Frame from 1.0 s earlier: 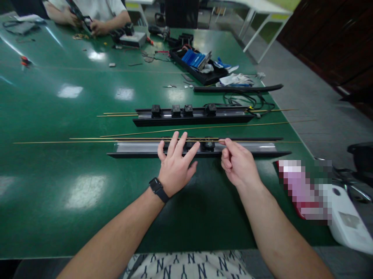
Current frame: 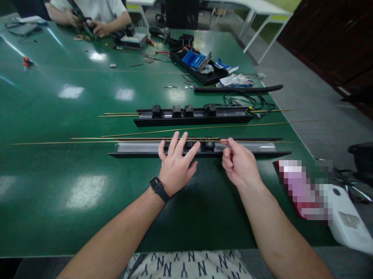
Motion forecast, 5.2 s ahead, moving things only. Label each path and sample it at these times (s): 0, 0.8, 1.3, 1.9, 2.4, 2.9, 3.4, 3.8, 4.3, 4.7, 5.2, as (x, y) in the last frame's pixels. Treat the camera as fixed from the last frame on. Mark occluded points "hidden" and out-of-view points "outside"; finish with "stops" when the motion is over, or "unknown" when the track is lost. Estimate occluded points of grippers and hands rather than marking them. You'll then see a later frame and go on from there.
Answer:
long thin brass rod: (152, 141) (147, 141) (143, 141) (140, 141) (138, 141) (136, 141) (134, 141) (133, 141) (132, 141) stops

